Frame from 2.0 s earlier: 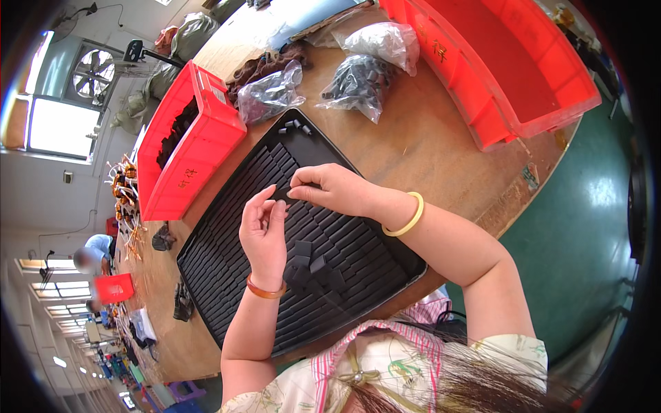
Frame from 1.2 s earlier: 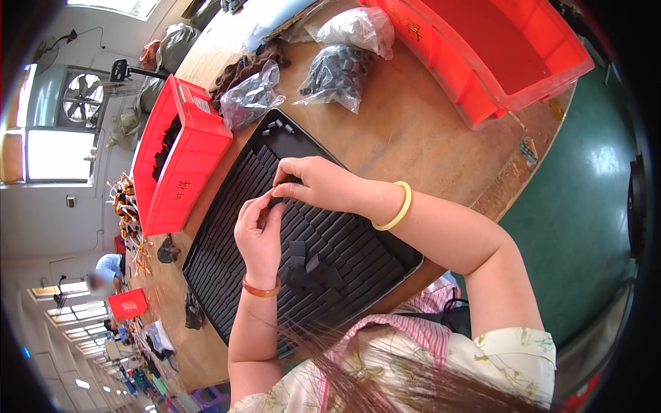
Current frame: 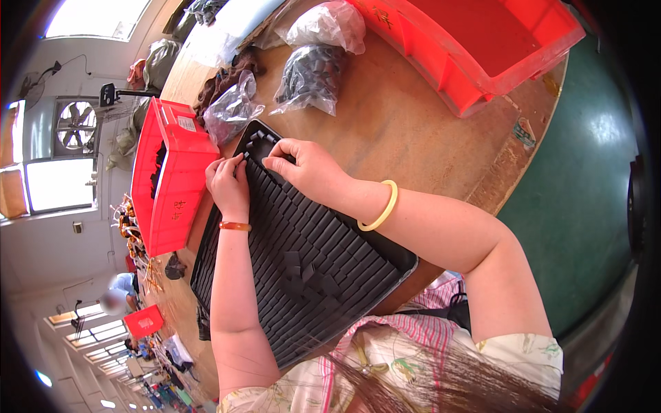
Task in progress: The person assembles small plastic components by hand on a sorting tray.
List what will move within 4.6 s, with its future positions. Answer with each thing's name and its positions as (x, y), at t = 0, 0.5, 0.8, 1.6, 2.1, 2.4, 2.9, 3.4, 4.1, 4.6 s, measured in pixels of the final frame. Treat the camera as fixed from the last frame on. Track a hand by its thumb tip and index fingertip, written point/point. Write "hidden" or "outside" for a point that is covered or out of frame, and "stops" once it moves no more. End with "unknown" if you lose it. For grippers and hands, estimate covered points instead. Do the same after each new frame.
small black sleeve: hidden hidden hidden (258, 227) (262, 218) (259, 217) (260, 216) (232, 167) (235, 162) hidden
left hand: (241, 163)/(240, 155) (235, 178)/(239, 158) (259, 210)/(257, 204) (259, 238)/(245, 220) (268, 223)/(256, 210) (266, 222)/(255, 215) (269, 215)/(257, 206) (236, 163)/(233, 158) (235, 174)/(240, 156) (295, 266)/(288, 251)
right hand: (268, 163)/(274, 164) (269, 151)/(273, 161) (279, 163)/(270, 162) (268, 231)/(275, 231) (261, 202)/(267, 199) (261, 196)/(265, 194) (270, 217)/(272, 205) (265, 171)/(275, 169) (269, 151)/(276, 161) (284, 168)/(274, 159)

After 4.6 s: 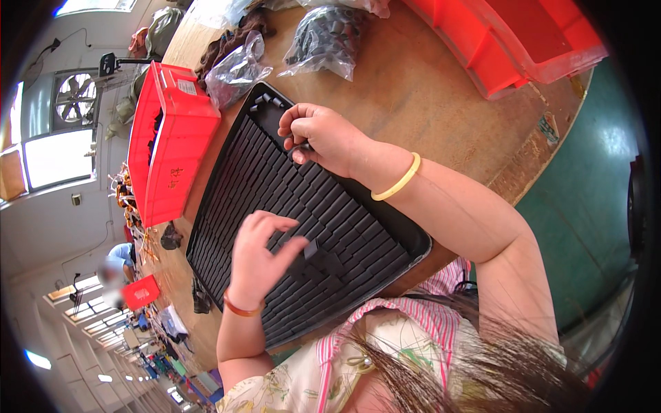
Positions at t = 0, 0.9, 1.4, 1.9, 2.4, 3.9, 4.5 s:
left hand: (297, 242)/(290, 226) (269, 190)/(254, 169) (269, 191)/(257, 180) (277, 187)/(267, 170) (271, 179)/(259, 167) (274, 176)/(278, 148) (316, 261)/(303, 252)
right hand: (290, 135)/(279, 126) (272, 186)/(280, 179) (275, 151)/(272, 152) (269, 173)/(273, 158) (267, 174)/(270, 163) (300, 140)/(299, 131) (268, 120)/(274, 136)

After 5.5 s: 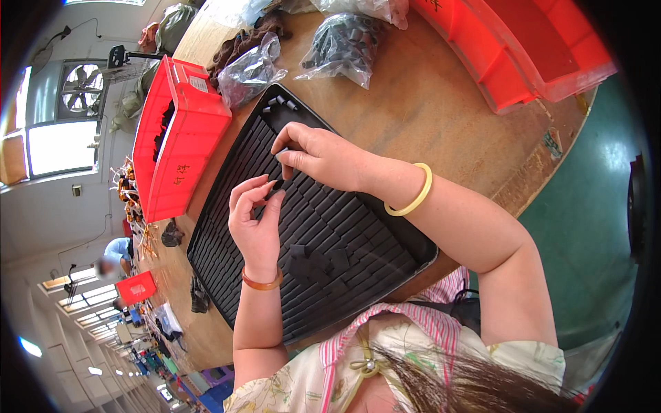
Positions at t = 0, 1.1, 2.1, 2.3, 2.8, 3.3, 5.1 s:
small black sleeve: (275, 188) (284, 154) hidden hidden hidden hidden hidden
small black sleeve: hidden hidden (311, 258) (268, 207) (271, 185) (270, 182) hidden
left hand: (281, 195)/(269, 183) (289, 153)/(284, 141) (328, 260)/(313, 251) (267, 210)/(261, 204) (275, 193)/(266, 172) (272, 190)/(266, 177) (281, 204)/(278, 186)
right hand: (280, 160)/(278, 160) (292, 123)/(297, 125) (299, 135)/(284, 139) (278, 202)/(286, 199) (288, 184)/(293, 180) (284, 150)/(295, 155) (296, 117)/(300, 119)

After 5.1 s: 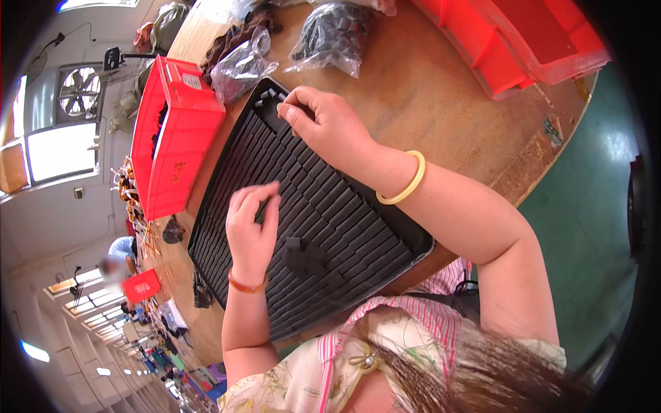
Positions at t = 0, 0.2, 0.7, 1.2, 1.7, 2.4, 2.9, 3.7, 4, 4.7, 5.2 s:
small black sleeve: hidden hidden (272, 213) (273, 180) (253, 171) (249, 174) (250, 173) (251, 172) (252, 172) (245, 176) (251, 173)
bunch of small grey plastic inserts: (270, 95) (270, 95) (270, 95) (270, 95) (270, 95) (276, 85) (278, 75) (292, 107) (287, 118) (275, 146) (278, 138)
left hand: (274, 198)/(270, 180) (296, 247)/(284, 235) (275, 220)/(267, 214) (294, 181)/(276, 165) (285, 164)/(269, 152) stops
right hand: (283, 110)/(288, 113) (280, 113)/(285, 115) (279, 206)/(288, 198) (291, 174)/(299, 170) (295, 95)/(284, 88) (283, 95)/(284, 90) (269, 71)/(280, 70) (277, 100)/(282, 104) (297, 122)/(301, 117) (266, 147)/(276, 146) (271, 141)/(278, 139)

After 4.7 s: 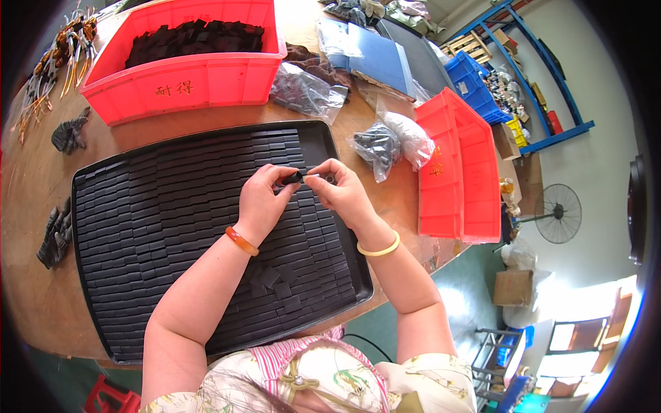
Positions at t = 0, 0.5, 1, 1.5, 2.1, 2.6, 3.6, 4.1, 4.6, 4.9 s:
small black sleeve: (292, 178) (295, 179) (295, 180) (318, 161) (311, 163) stops
small black sleeve: hidden hidden hidden hidden hidden (278, 274) (324, 208) (320, 194) (317, 194) (315, 191)
bunch of small grey plastic inserts: (328, 180) (325, 174) hidden hidden hidden hidden (348, 213) (349, 207) (349, 201) (344, 204)
left hand: (297, 186)/(295, 174) (299, 188)/(298, 172) (300, 189)/(299, 172) (290, 177)/(290, 160) (286, 177)/(289, 166) (286, 175)/(290, 164) (322, 215)/(330, 195) (312, 200)/(318, 190) stops
right hand: (313, 171)/(310, 174) (310, 169)/(309, 170) (306, 178)/(310, 177) (326, 157)/(329, 159) (319, 165)/(324, 163) (287, 283)/(288, 269) (331, 206)/(333, 209) (347, 199)/(342, 191) (331, 193)/(333, 185) (323, 197)/(328, 193)

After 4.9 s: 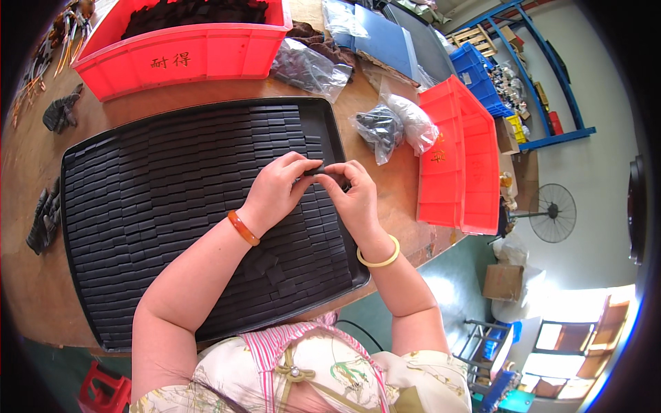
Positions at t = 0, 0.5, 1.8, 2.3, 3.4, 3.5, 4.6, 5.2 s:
small black sleeve: (315, 170) (318, 132) hidden hidden hidden hidden hidden hidden
small black sleeve: hidden hidden (295, 236) (321, 183) (307, 168) (304, 167) (309, 124) (309, 124)
left hand: (312, 179)/(319, 164) (288, 154)/(293, 140) (283, 152)/(290, 141) (316, 193)/(328, 174) (311, 178)/(313, 160) (310, 178)/(312, 159) (286, 149)/(284, 133) (287, 159)/(299, 143)
right hand: (322, 177)/(328, 172) (327, 130)/(330, 132) (288, 244)/(295, 236) (326, 187)/(326, 187) (317, 166)/(325, 164) (313, 170)/(322, 168) (316, 125)/(327, 126) (299, 216)/(310, 209)

